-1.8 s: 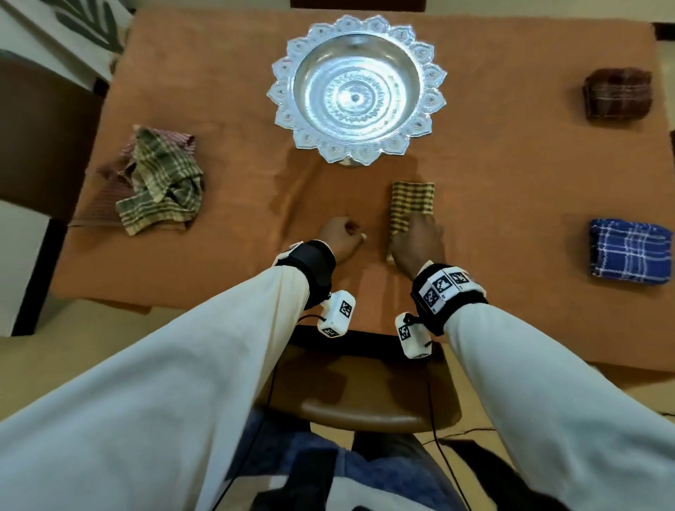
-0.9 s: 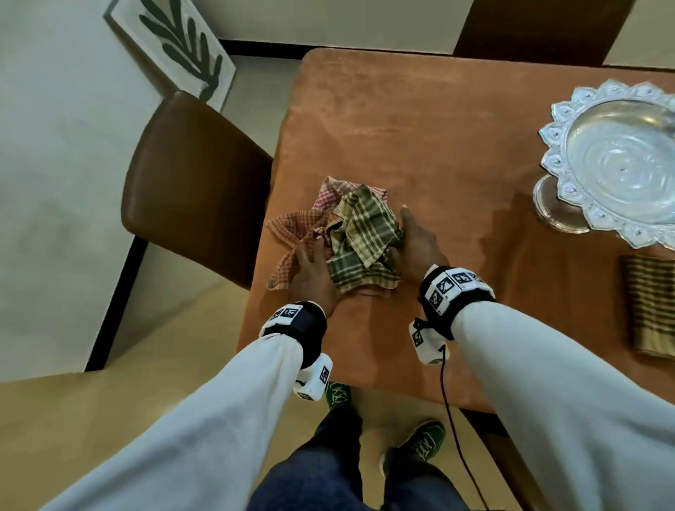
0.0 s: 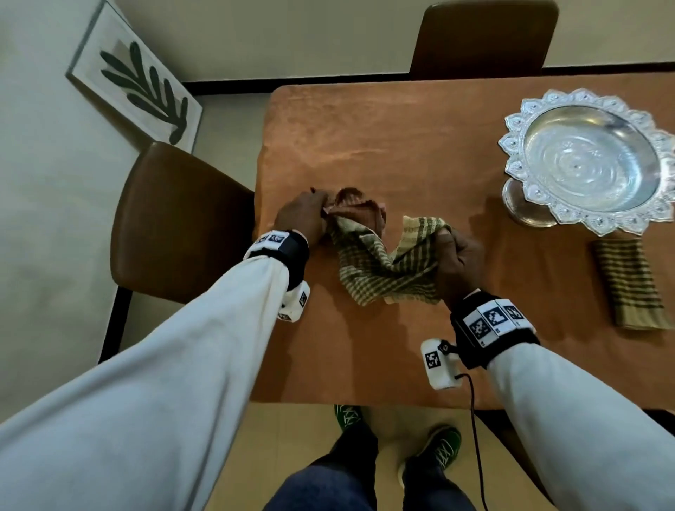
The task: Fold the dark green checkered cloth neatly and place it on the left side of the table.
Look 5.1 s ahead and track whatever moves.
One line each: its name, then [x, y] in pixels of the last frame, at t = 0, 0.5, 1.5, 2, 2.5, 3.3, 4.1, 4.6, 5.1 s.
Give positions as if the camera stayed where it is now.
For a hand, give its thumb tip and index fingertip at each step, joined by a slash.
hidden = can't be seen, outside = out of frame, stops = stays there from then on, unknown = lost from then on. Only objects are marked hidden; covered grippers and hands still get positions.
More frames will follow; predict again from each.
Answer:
dark green checkered cloth: [388, 263] [393, 255] [445, 376] [526, 261] [456, 425] [418, 350] [407, 327] stops
brown checkered cloth: [353, 211] [327, 203] stops
left hand: [323, 218]/[327, 199] [384, 258]/[386, 219] [364, 300]/[360, 306] [86, 85]/[81, 54] [312, 469]/[307, 476] [325, 310]/[319, 314] [342, 275]/[335, 260] [380, 315]/[363, 283] [367, 358]/[345, 322]
right hand: [443, 228]/[440, 255] [403, 248]/[397, 249] [521, 332]/[529, 345] outside [616, 450]/[634, 479] [508, 306]/[508, 310] [462, 273]/[469, 256] [443, 308]/[459, 273] [448, 341]/[456, 299]

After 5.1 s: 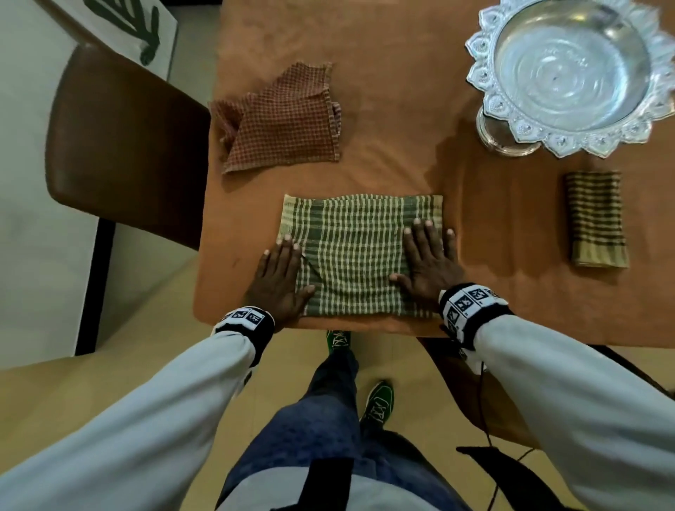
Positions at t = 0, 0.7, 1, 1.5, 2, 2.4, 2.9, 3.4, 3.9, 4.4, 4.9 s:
dark green checkered cloth: [359, 255] [360, 255] [361, 251] [360, 234] [364, 206] [359, 317] [358, 296] [353, 294] [355, 294] [351, 232] [350, 231]
left hand: [311, 284]/[293, 248] [301, 316]/[300, 299] [301, 296]/[301, 288] [262, 252]/[273, 240] [225, 206]/[240, 193] [263, 342]/[270, 340] [278, 282]/[272, 295] [307, 279]/[302, 257] [311, 296]/[295, 282] [305, 166]/[298, 137] [355, 288]/[340, 249]
right hand: [391, 269]/[409, 230] [388, 313]/[382, 280] [357, 325]/[353, 290] [460, 244]/[442, 236] [508, 180]/[502, 175] [465, 324]/[457, 323] [440, 272]/[440, 275] [407, 267]/[401, 245] [409, 276]/[409, 267] [393, 278]/[395, 281] [356, 275]/[346, 242]

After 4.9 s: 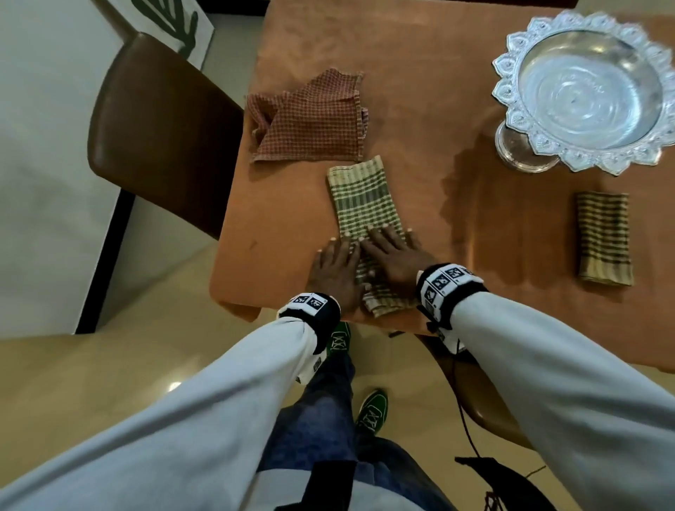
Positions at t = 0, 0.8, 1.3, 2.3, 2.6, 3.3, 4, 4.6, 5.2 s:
dark green checkered cloth: [368, 227] [369, 243] [366, 244] [365, 244] [366, 250] [366, 267] [363, 275] [360, 245] [357, 243]
left hand: [368, 281]/[356, 243] [360, 299]/[344, 290] [365, 291]/[349, 255] [354, 292]/[339, 275] [361, 312]/[343, 291] [346, 329]/[367, 320] [346, 323]/[340, 318] [342, 222]/[333, 223] [336, 250]/[327, 252]
right hand: [370, 268]/[363, 237] [401, 297]/[408, 306] [375, 282]/[388, 257] [398, 287]/[413, 284] [391, 315]/[402, 318] [387, 315]/[384, 318] [394, 336]/[388, 331] [375, 225]/[377, 221] [379, 248]/[375, 242]

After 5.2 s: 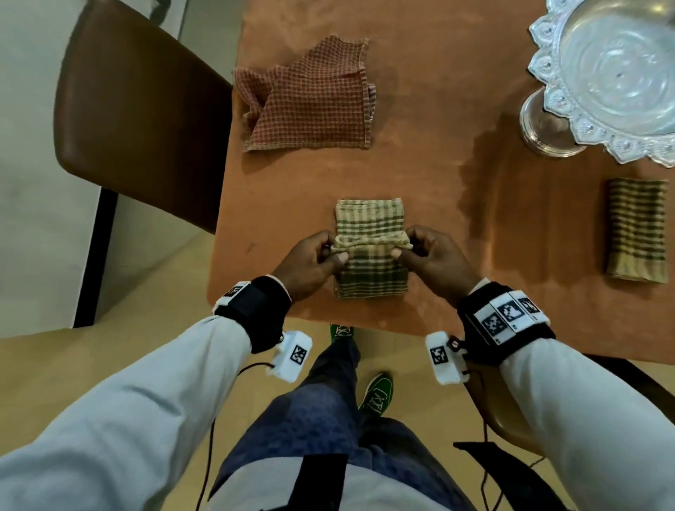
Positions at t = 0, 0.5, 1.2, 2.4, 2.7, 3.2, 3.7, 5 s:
dark green checkered cloth: [370, 248] [377, 276] [374, 266] [378, 244] [376, 236] [375, 233] [380, 235] [407, 198]
left hand: [346, 254]/[336, 258] [351, 307]/[343, 307] [349, 277]/[334, 279] [359, 233]/[356, 245] [355, 233]/[343, 229] [362, 236]/[354, 204] [365, 233]/[355, 204] [403, 196]/[392, 188]
right hand: [395, 253]/[391, 247] [397, 305]/[395, 301] [401, 276]/[412, 279] [393, 254]/[393, 245] [397, 231]/[401, 230] [390, 225]/[407, 196] [398, 231]/[422, 201] [424, 203]/[430, 194]

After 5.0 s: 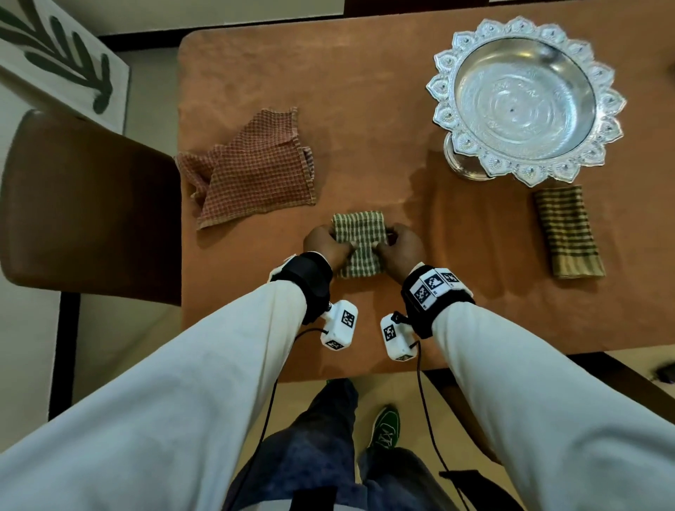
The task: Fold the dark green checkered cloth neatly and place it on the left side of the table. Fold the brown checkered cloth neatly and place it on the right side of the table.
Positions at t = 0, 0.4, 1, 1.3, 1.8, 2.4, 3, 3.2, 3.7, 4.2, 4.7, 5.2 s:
brown checkered cloth: [253, 172] [253, 172] [257, 171] [251, 156] [247, 153] [256, 108] [290, 156] [285, 155] [289, 152] [312, 127] [349, 154] [343, 160]
red and white checkered cloth: hidden hidden hidden hidden [203, 225] [203, 225] [243, 168] [247, 174] [236, 141] stops
left hand: [356, 243]/[345, 236] [329, 253]/[311, 250] [230, 242]/[218, 206] [197, 169]/[202, 164] [214, 118]/[208, 106] [15, 95]/[33, 68] [240, 195]/[247, 148] [226, 170]/[233, 161] [246, 140]/[241, 108] [215, 48]/[229, 44] [338, 95]/[321, 42] [322, 35]/[316, 39]
right hand: [376, 244]/[380, 234] [380, 255]/[388, 240] [296, 243]/[295, 224] [287, 247]/[297, 216] [254, 117]/[266, 95] outside [275, 138]/[281, 140] [267, 131]/[274, 136] [258, 70]/[261, 71] [340, 77]/[341, 87] [332, 55]/[317, 53] [384, 156]/[379, 142]

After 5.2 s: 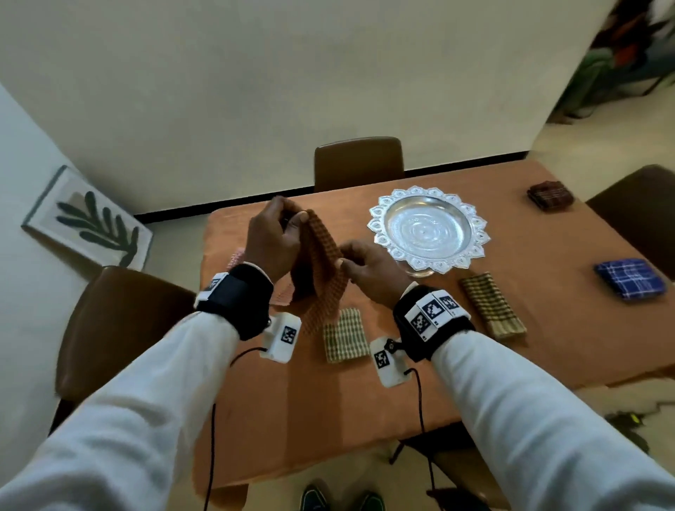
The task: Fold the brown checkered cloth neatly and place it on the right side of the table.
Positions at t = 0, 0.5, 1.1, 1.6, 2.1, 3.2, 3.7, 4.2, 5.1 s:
brown checkered cloth: [319, 269] [480, 256] outside [672, 225] outside [568, 277] [547, 283] [555, 278] [550, 282]
left hand: [301, 215]/[299, 217] [454, 182]/[454, 182] [625, 191]/[646, 183] [622, 156]/[631, 147] [645, 118]/[642, 114] [516, 255]/[514, 256] [490, 255]/[482, 252] [549, 274]/[512, 262] [535, 309]/[513, 313]
right hand: [338, 261]/[335, 255] [521, 218]/[515, 229] outside outside outside [585, 242]/[586, 244] [559, 240]/[553, 238] [562, 278]/[551, 250] [554, 249]/[548, 242]

